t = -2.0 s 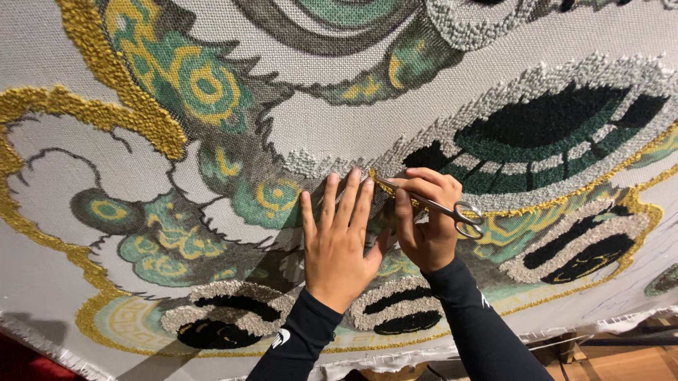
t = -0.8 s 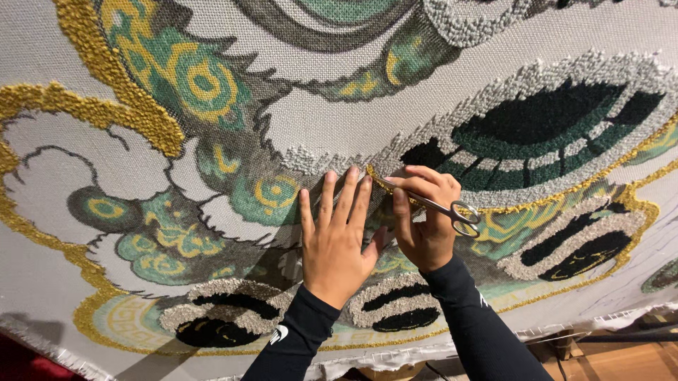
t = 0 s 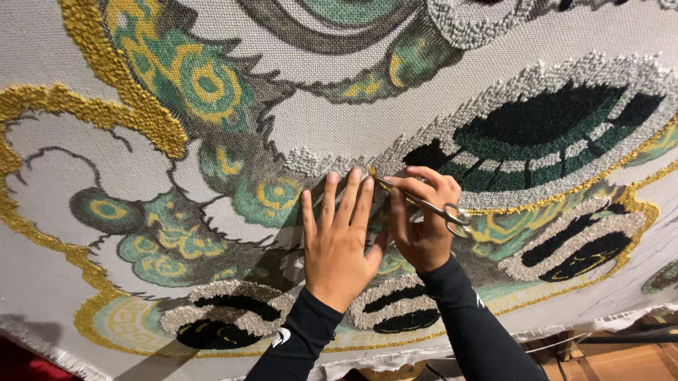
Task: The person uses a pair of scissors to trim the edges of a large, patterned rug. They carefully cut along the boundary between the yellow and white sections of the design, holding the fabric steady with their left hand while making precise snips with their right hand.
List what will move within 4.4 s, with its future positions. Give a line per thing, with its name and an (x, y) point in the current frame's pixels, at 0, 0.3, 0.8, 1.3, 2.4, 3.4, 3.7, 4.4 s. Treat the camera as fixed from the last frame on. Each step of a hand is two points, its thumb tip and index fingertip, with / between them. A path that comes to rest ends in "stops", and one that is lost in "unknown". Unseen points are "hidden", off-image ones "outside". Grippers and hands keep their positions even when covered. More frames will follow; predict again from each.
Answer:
small silver metal scissors: (426, 203) (428, 204) (426, 203) (421, 201) (429, 202) (428, 202) (433, 207) (442, 208)

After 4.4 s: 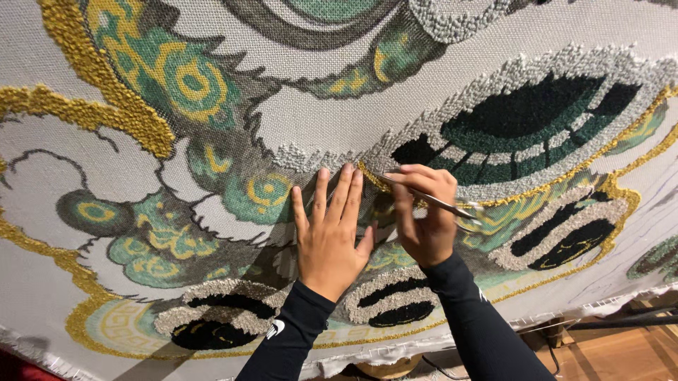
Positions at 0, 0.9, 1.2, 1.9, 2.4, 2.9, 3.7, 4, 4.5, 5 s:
small silver metal scissors: (431, 199) (417, 198) (419, 199) (415, 197) (419, 199) (418, 196) (423, 199) (415, 196) stops

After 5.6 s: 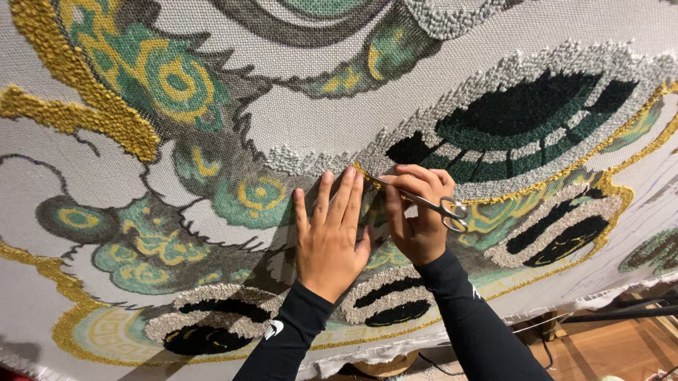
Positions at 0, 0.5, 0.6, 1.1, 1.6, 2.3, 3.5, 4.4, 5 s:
left hand: (365, 231)/(358, 176) (368, 225)/(360, 176) (367, 225)/(360, 177) (368, 231)/(368, 182) (365, 229)/(367, 183) (367, 231)/(371, 185) (364, 229)/(362, 187) stops
right hand: (390, 187)/(387, 178) (398, 192)/(399, 187) (398, 191)/(400, 186) (389, 186)/(388, 176) (401, 191)/(401, 185) (393, 187)/(392, 179) (398, 194)/(396, 187) (388, 189)/(388, 179) (393, 192)/(390, 184)

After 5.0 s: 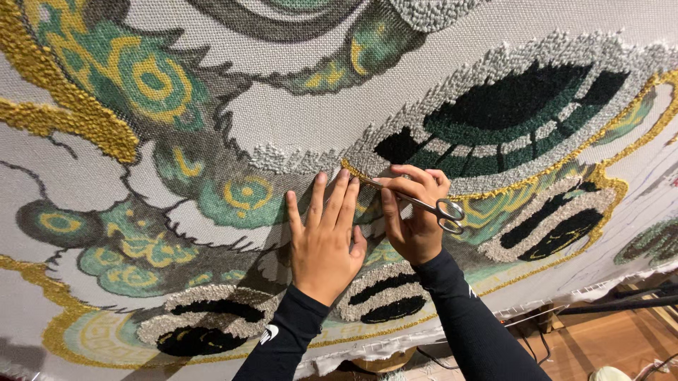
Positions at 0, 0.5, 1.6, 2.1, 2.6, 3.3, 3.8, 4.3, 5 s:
small silver metal scissors: (416, 202) (416, 202) (422, 204) (422, 202) (413, 200) (421, 203) (429, 207) (414, 203) (429, 208)
left hand: (354, 229)/(353, 180) (354, 230)/(354, 181) (355, 232)/(353, 181) (356, 233)/(356, 183) (356, 231)/(357, 183) (358, 234)/(359, 185) stops
right hand: (385, 189)/(382, 181) (386, 190)/(384, 181) (392, 192)/(393, 185) (392, 192)/(392, 185) (383, 188)/(382, 178) (394, 191)/(394, 185) (396, 197)/(397, 190) (387, 192)/(385, 183) (398, 196)/(398, 189)

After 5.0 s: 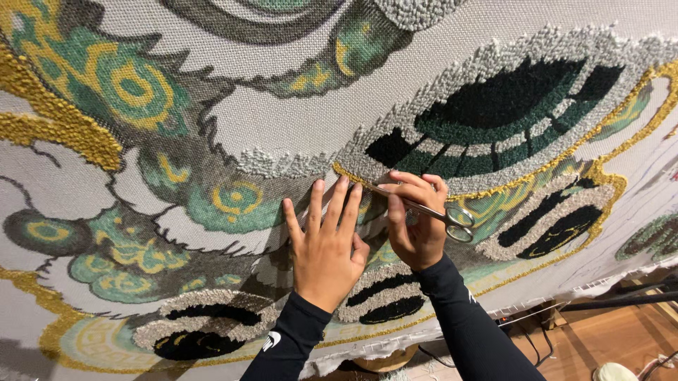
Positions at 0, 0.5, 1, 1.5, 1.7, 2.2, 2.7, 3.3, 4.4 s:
small silver metal scissors: (423, 208) (421, 207) (407, 200) (419, 199) (410, 195) (417, 202) (418, 202) (417, 200) (408, 198)
left hand: (355, 238)/(357, 187) (352, 236)/(353, 186) (355, 236)/(358, 185) (348, 229)/(348, 175) stops
right hand: (392, 196)/(392, 189) (390, 195)/(392, 188) (380, 186)/(379, 180) (388, 188)/(385, 182) (380, 184)/(380, 176) (388, 191)/(387, 183) (390, 190)/(391, 185) (389, 188)/(390, 184) (382, 186)/(380, 178)

